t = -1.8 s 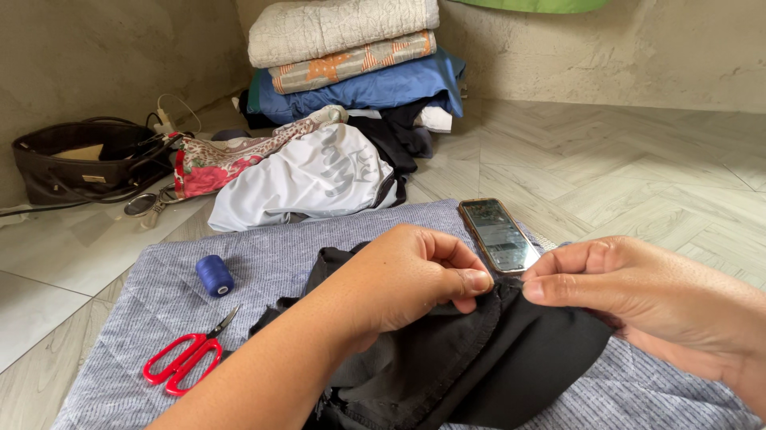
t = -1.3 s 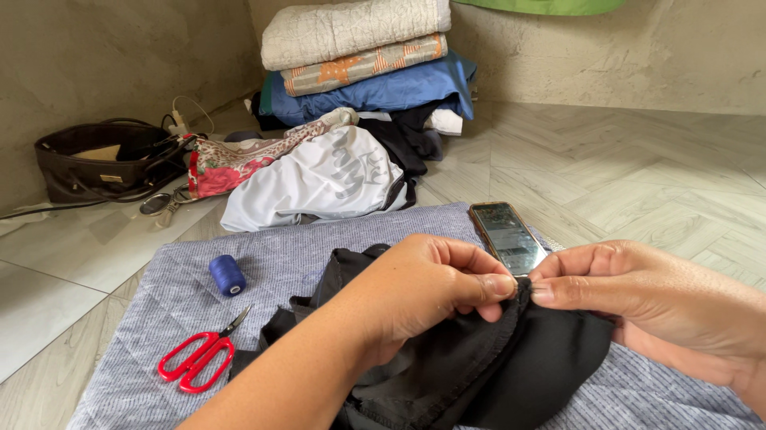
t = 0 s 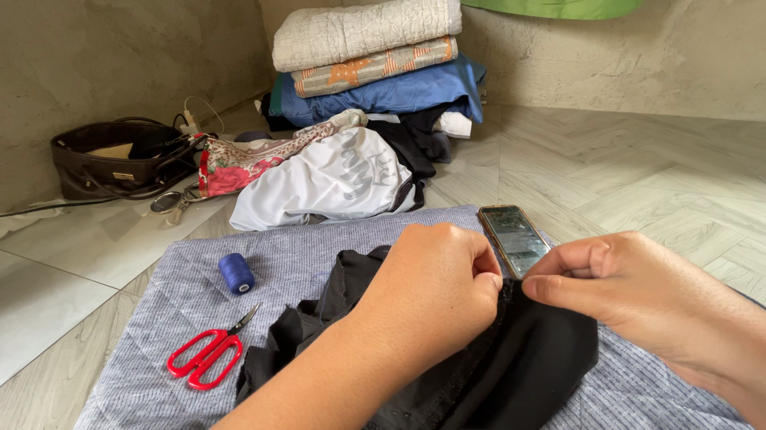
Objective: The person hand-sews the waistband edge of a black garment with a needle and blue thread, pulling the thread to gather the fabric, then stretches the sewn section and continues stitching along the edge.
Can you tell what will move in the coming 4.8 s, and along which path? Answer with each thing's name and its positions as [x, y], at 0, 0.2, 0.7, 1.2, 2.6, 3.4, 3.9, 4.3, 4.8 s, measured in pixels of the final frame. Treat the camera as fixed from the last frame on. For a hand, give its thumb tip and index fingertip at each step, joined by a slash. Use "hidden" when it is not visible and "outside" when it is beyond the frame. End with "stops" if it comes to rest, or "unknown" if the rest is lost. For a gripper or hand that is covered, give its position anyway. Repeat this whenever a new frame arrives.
black garment: [473, 364] [461, 359] [453, 353] [453, 348] [449, 351] [424, 365] [421, 372] [439, 382] [432, 359]
sewing needle with blue thread: [503, 281] [499, 275] [504, 269] [497, 260] [488, 268] [462, 282] [463, 293] [466, 301] [392, 197]
left hand: [488, 276]/[492, 280] [486, 279]/[483, 285] [495, 274]/[493, 280] [486, 267]/[485, 273] [474, 272]/[476, 275] [448, 291]/[448, 284] [452, 291]/[448, 278] [459, 299]/[455, 292] [385, 196]/[395, 206]
right hand: [535, 289]/[538, 296] [532, 280]/[534, 290] [540, 269]/[527, 284] [544, 255]/[534, 280] [533, 267]/[523, 282] [486, 279]/[474, 287] [483, 296]/[468, 302] [477, 301]/[469, 305] [522, 285]/[519, 293]

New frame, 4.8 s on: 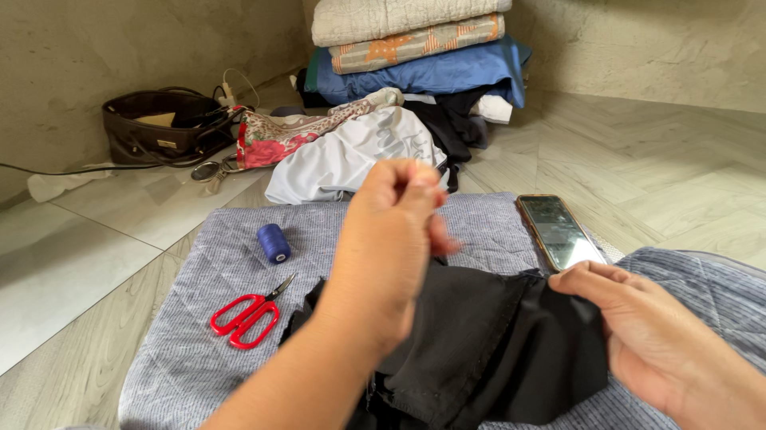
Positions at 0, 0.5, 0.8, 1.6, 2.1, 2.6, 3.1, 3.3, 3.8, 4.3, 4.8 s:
black garment: [455, 340] [443, 325] [441, 324] [466, 330] [461, 334] [466, 337] [438, 324] [444, 327] [479, 340] [482, 346] [445, 320]
sewing needle with blue thread: [433, 174] [291, 176] [397, 210] [526, 249] [530, 252] [497, 236] [221, 160] [259, 187] [548, 244] [509, 269] [376, 253]
left hand: [427, 173]/[435, 184] [284, 173]/[289, 182] [395, 216]/[388, 210] [513, 260]/[501, 252] [522, 266]/[513, 258] [488, 244]/[488, 242] [208, 165]/[210, 165] [245, 186]/[245, 183] [543, 254]/[541, 241] [493, 272]/[493, 279] [365, 261]/[362, 269]
right hand: [555, 276]/[550, 284] [591, 265]/[586, 266] [590, 248]/[583, 252] [592, 245]/[588, 250] [584, 245]/[577, 253] [573, 248]/[555, 252] [602, 260]/[588, 267] [608, 260]/[593, 264] [590, 237]/[588, 243] [604, 241]/[592, 247] [634, 243]/[615, 245]

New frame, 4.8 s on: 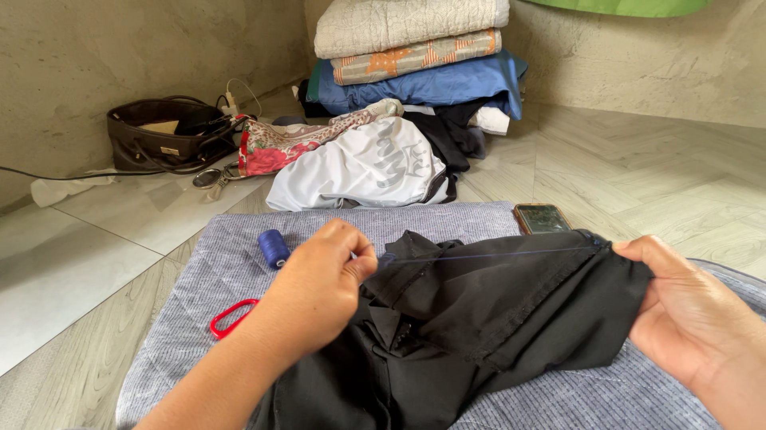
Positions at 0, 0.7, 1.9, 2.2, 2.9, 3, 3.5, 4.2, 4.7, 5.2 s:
black garment: [443, 325] [446, 327] [429, 323] [422, 331] [416, 291] [439, 285] [449, 343] [445, 347] [456, 362] [456, 362]
sewing needle with blue thread: [375, 257] [513, 238] [435, 216] [428, 223] hidden hidden hidden hidden [429, 262] [433, 273]
left hand: [364, 264]/[362, 272] [508, 243]/[511, 253] [431, 217]/[424, 224] [424, 223]/[438, 228] [376, 163]/[393, 182] [374, 178]/[395, 193] [409, 253]/[413, 266] [306, 100]/[356, 116] [376, 212]/[374, 232] [409, 266]/[418, 281]
right hand: [625, 248]/[607, 250] [578, 233]/[560, 250] [535, 252]/[534, 250] [508, 277]/[519, 270] [526, 276]/[523, 288] [579, 236]/[558, 234] [570, 285]/[554, 282] [480, 259]/[458, 233] [450, 260]/[443, 279] [454, 278]/[452, 289]

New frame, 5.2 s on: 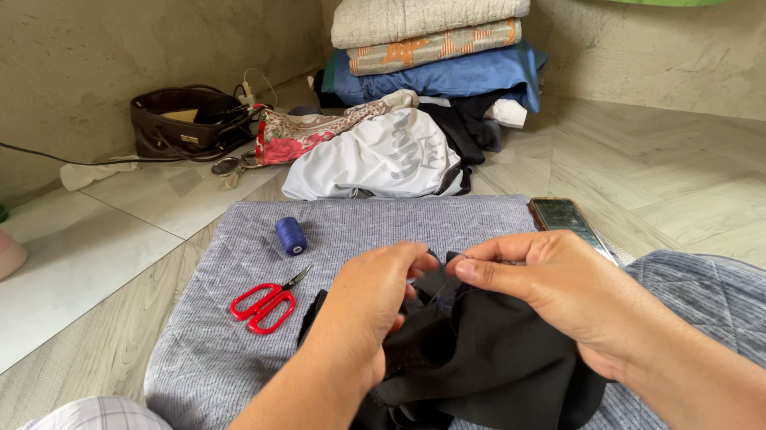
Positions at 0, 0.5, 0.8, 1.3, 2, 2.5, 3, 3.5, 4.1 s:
black garment: [467, 352] [467, 352] [461, 347] [471, 353] [473, 356] [477, 361] stops
sewing needle with blue thread: [445, 265] [422, 215] [414, 180] [506, 277] [506, 279] [506, 282] [507, 285] [506, 292] [507, 293]
left hand: [421, 257]/[429, 272] [406, 216]/[421, 216] [405, 176]/[424, 174] [494, 275]/[504, 282] [490, 282]/[496, 275] [484, 280]/[490, 274] [483, 287]/[489, 281] [490, 306]/[499, 288] [492, 306]/[494, 297]
right hand: [466, 270]/[464, 281] [465, 290]/[463, 302] [515, 305]/[505, 268] [540, 299]/[535, 288] [550, 272]/[531, 295] [536, 276]/[534, 290] [542, 276]/[535, 286] [531, 290]/[530, 294] [532, 289]/[533, 299]

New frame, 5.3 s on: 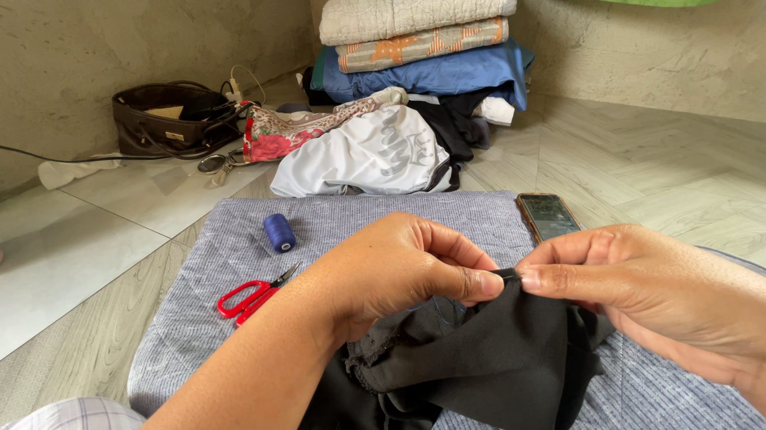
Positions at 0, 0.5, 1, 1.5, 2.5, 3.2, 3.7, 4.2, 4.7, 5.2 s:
black garment: [461, 356] [461, 356] [460, 357] [460, 358] [421, 351] [393, 344] [404, 340] [402, 305] [444, 335] [438, 365]
sewing needle with blue thread: [509, 277] [502, 286] [497, 282] [500, 286] [445, 289] [376, 296] hidden hidden hidden hidden
blue-grey striped quilted mat: [409, 311] [409, 311] [409, 311] [409, 311] [409, 311] [409, 311] [387, 314] [325, 291] stops
left hand: [495, 292]/[492, 282] [489, 300]/[480, 291] [478, 298]/[482, 284] [487, 300]/[494, 291] [360, 316]/[359, 318] [254, 333]/[189, 310] [265, 258]/[237, 222] [348, 143]/[378, 169] [396, 223]/[416, 219] [376, 293]/[390, 289]
right hand: [527, 272]/[527, 288] [534, 278]/[535, 291] [525, 279]/[527, 289] [520, 284]/[520, 294] [465, 280]/[458, 293] [391, 288]/[390, 301] [414, 251]/[411, 255] [436, 118]/[420, 135] [443, 200]/[437, 213] [443, 252]/[430, 282]

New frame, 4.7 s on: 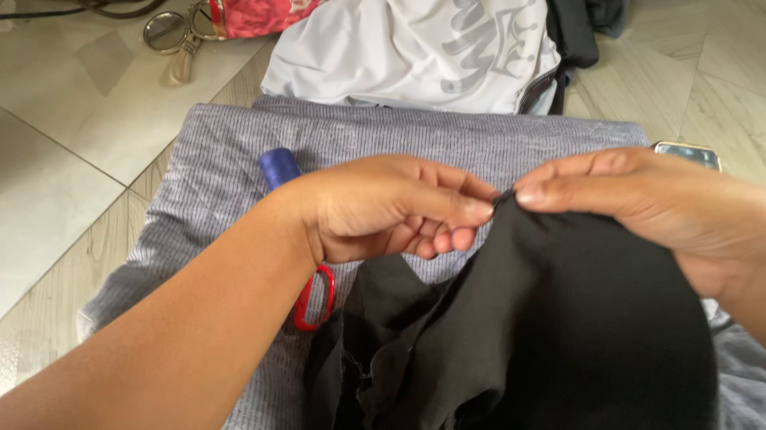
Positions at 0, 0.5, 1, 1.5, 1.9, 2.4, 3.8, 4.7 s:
black garment: [527, 328] [520, 358] [525, 376] [541, 352] [520, 293] [504, 291] [485, 312] [491, 312]
sewing needle with blue thread: hidden hidden hidden hidden hidden [502, 247] [495, 263] [467, 256]
blue-grey striped quilted mat: [413, 275] [413, 275] [413, 275] [413, 275] [413, 275] [413, 275] [413, 275] [473, 298]
left hand: [486, 209]/[504, 207] [460, 277]/[472, 276] [475, 293]/[491, 292] [483, 247]/[501, 242] [481, 236]/[500, 234] [487, 245]/[501, 248] [487, 254]/[475, 264] [329, 306]/[293, 261]
right hand: [531, 191]/[523, 204] [528, 244]/[511, 275] [534, 302]/[528, 294] [554, 238]/[536, 255] [532, 243]/[519, 246] [539, 246]/[520, 255] [514, 263]/[509, 268] [503, 255]/[498, 255]

